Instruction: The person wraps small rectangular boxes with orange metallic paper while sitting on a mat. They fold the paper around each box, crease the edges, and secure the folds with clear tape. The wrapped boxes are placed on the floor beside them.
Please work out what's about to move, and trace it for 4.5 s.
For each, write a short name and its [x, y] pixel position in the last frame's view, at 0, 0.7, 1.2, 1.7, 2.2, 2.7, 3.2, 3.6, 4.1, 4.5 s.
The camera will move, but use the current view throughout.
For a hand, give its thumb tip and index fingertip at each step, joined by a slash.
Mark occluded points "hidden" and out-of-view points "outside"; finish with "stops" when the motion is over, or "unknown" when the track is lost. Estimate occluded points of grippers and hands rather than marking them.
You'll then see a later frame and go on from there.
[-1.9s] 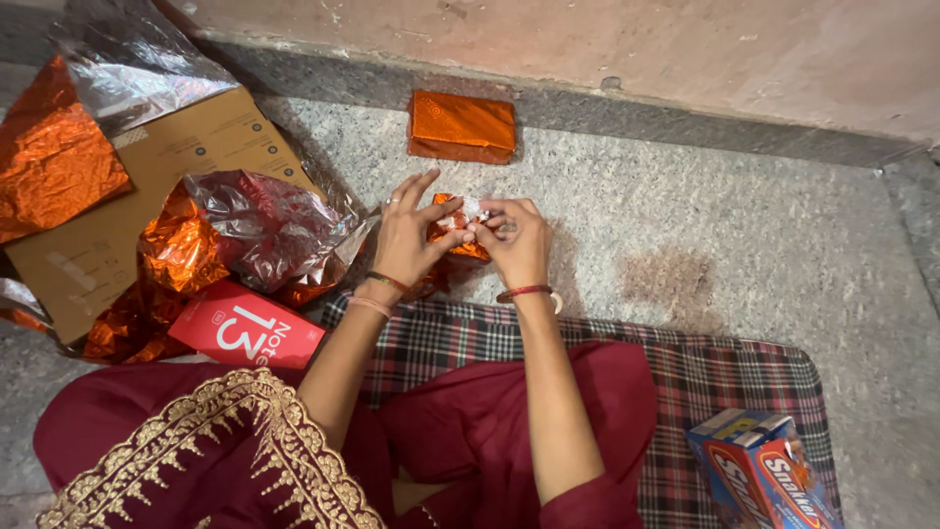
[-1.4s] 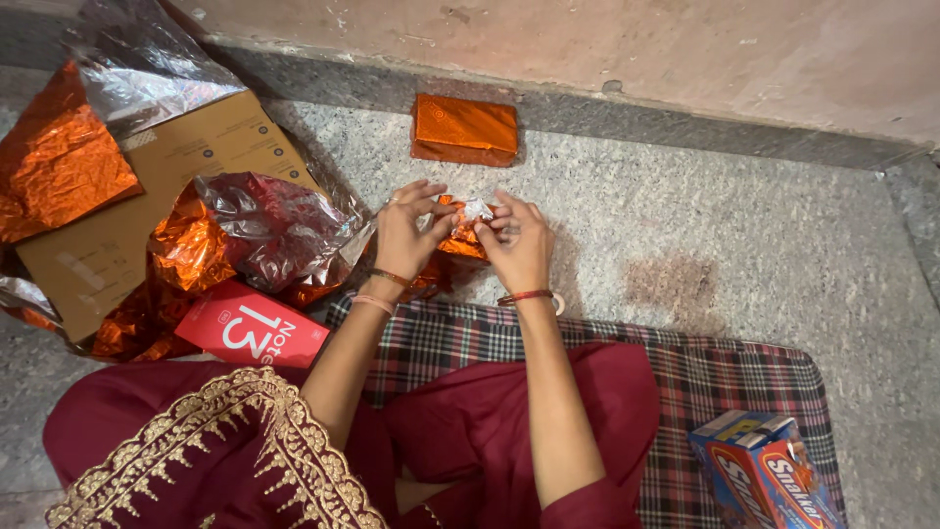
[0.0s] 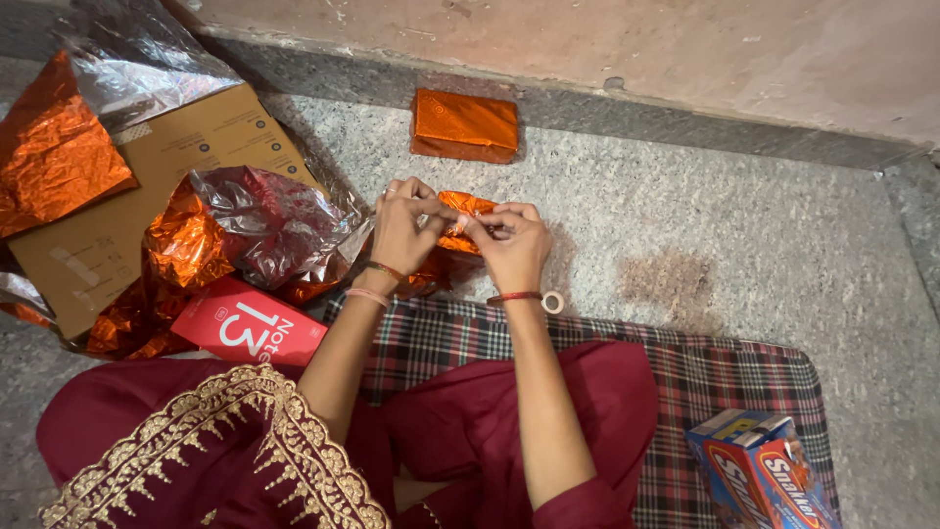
box partly wrapped in orange foil: [464, 225] [469, 223] [472, 230] [474, 230] [487, 231] [479, 233] [473, 230] stops
left hand: [441, 223]/[456, 217] [480, 213]/[485, 185] [471, 215]/[472, 189] [461, 212]/[470, 197] [491, 219]/[501, 187] [473, 222]/[486, 196] [461, 216]/[473, 201] [460, 217]/[475, 203] [456, 217]/[470, 198] [455, 219]/[468, 198]
right hand: [466, 220]/[481, 216] [474, 233]/[483, 219] [484, 231]/[493, 221] [484, 230]/[487, 213] [487, 228]/[491, 216] [486, 230]/[489, 217] stops

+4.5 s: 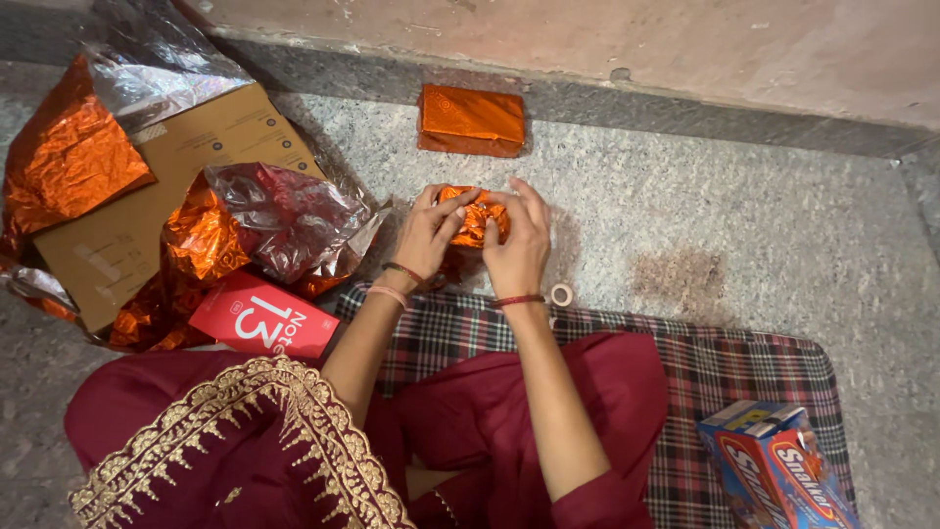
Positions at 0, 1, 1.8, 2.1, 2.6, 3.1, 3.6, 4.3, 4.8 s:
box partly wrapped in orange foil: [473, 219] [471, 220] [458, 219] [457, 225] [478, 222] [458, 231] [434, 240] stops
loose orange and silver foil sheet: [267, 223] [267, 223] [269, 222] [262, 182] [220, 196] [289, 172] [376, 153] [339, 139] [344, 170]
left hand: [459, 212]/[472, 191] [464, 214]/[474, 189] [465, 221]/[472, 194] [467, 221]/[475, 194] [467, 230]/[467, 211] [461, 225]/[461, 202] [446, 219]/[443, 201] [404, 197]/[418, 206] [423, 186]/[405, 190]
right hand: [496, 227]/[493, 202] [421, 250]/[423, 233] [336, 261]/[337, 263] [331, 247]/[336, 247] [353, 164]/[355, 164] [416, 187]/[418, 178] [450, 192]/[452, 187] [437, 196]/[442, 190] [435, 210]/[436, 200]

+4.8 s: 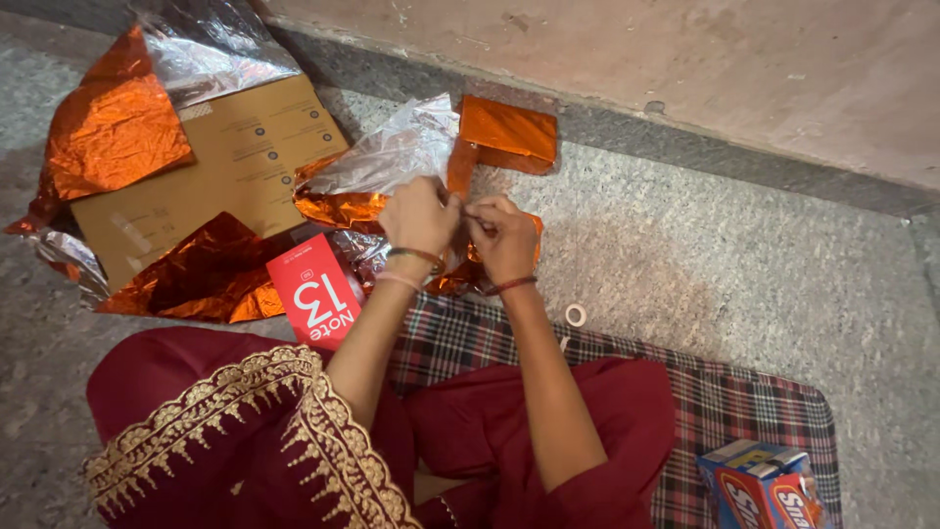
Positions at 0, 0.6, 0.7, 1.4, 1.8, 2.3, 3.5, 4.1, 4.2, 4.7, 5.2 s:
box partly wrapped in orange foil: [477, 253] [477, 253] [477, 253] [477, 253] [477, 253] [499, 243] [506, 229] [500, 227] stops
loose orange and silver foil sheet: [388, 169] [398, 135] [402, 138] [409, 140] [339, 129] [397, 145] stops
left hand: [460, 192]/[441, 194] [443, 180]/[440, 193] [444, 186]/[441, 198] [432, 180]/[431, 193] [309, 156]/[307, 158] [497, 258]/[497, 237] [501, 235]/[501, 225] [499, 238]/[491, 229] [499, 238]/[491, 219] [498, 241]/[498, 213] [493, 246]/[492, 205]
right hand: [469, 217]/[470, 207] [462, 208]/[464, 204] [457, 213]/[463, 206] [469, 214]/[468, 211] [481, 211]/[480, 210] [504, 195]/[501, 198] [526, 225]/[526, 221] [510, 234]/[509, 223] [511, 234]/[509, 223] [517, 266]/[510, 226] [488, 238]/[502, 198]

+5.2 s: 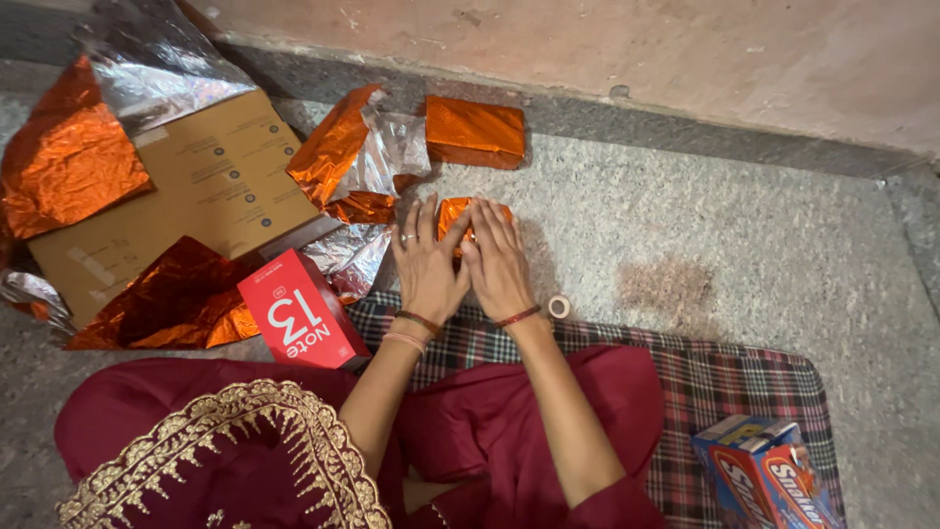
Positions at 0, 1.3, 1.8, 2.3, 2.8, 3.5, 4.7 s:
box partly wrapped in orange foil: [470, 225] [506, 250] [507, 257] stops
left hand: [471, 247]/[466, 207] [458, 303]/[437, 248] [442, 285]/[421, 245] [434, 283]/[410, 245] [432, 286]/[414, 250] [431, 290]/[422, 256] [484, 278]/[493, 223]
right hand: [464, 240]/[475, 198] [537, 279]/[554, 259] [576, 279]/[583, 267] [578, 281]/[603, 266] [582, 292]/[593, 254] [577, 288]/[591, 264] [582, 282]/[588, 277]

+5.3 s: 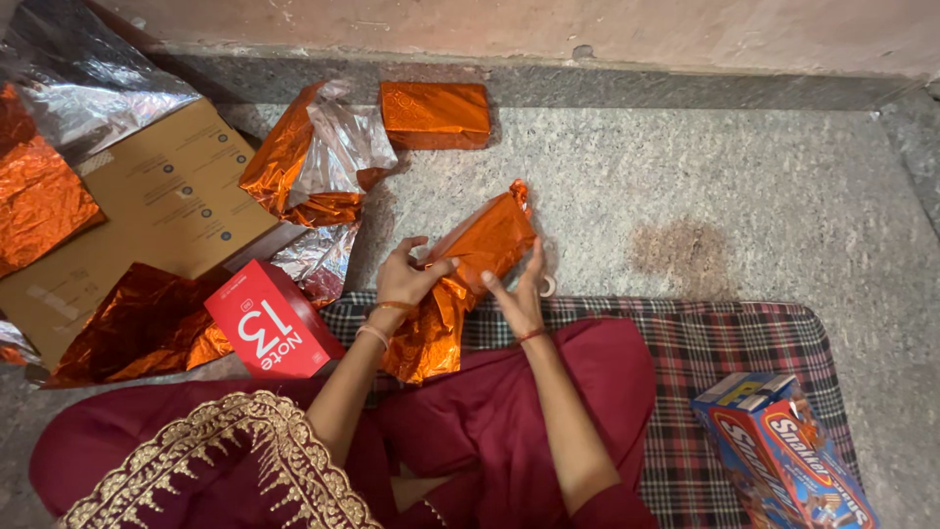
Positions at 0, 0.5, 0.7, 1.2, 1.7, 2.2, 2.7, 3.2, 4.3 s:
box partly wrapped in orange foil: [479, 253] [478, 256] [476, 258] [465, 263] [442, 249] [460, 257] [466, 258] [465, 264] [451, 266]
left hand: [455, 264]/[421, 241] [455, 286]/[429, 246] [453, 287]/[432, 250] [440, 320]/[417, 262] [448, 245]/[412, 194] [458, 260]/[442, 218] [454, 260]/[447, 211] [453, 262]/[443, 213] [440, 245]/[419, 231]
right hand: [483, 275]/[541, 237] [474, 296]/[530, 246] [476, 312]/[532, 252] [495, 253]/[502, 226] [449, 285]/[489, 204] [450, 249]/[468, 221] [540, 202]/[539, 203] [507, 222]/[541, 171] [461, 256]/[468, 243]

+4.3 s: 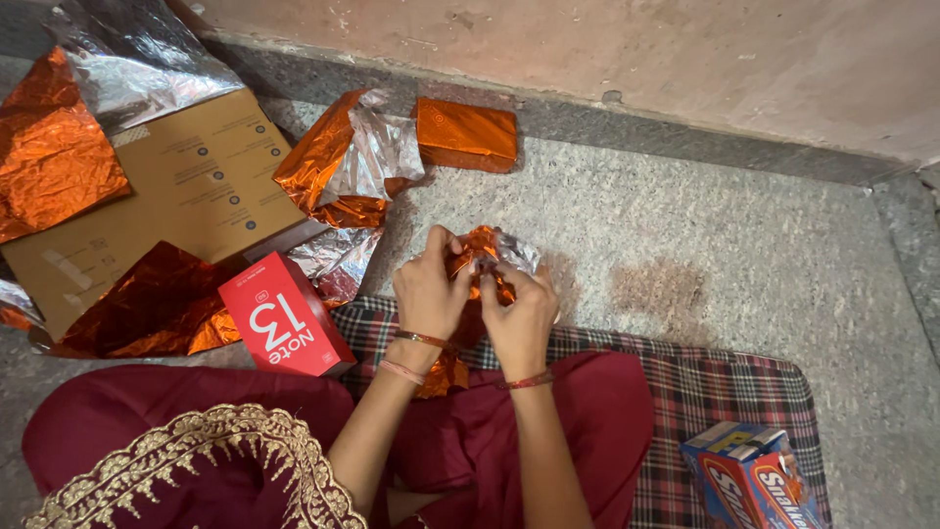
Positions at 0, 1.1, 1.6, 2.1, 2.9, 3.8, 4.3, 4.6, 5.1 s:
box partly wrapped in orange foil: [479, 284] [483, 287] [474, 293] stops
left hand: [470, 261]/[452, 245] [467, 267]/[470, 261] [471, 265]/[466, 213] [469, 269]/[472, 255] [462, 277]/[465, 277] [472, 274]/[471, 241] [477, 262]/[465, 249] [474, 249]/[471, 233] [472, 245]/[456, 224]
right hand: [490, 275]/[498, 262] [500, 271]/[500, 270] [494, 274]/[499, 238] [497, 278]/[515, 244] [492, 279]/[511, 278] [507, 262]/[513, 243] [501, 263]/[508, 237] [511, 259]/[514, 258] [496, 257]/[503, 239]

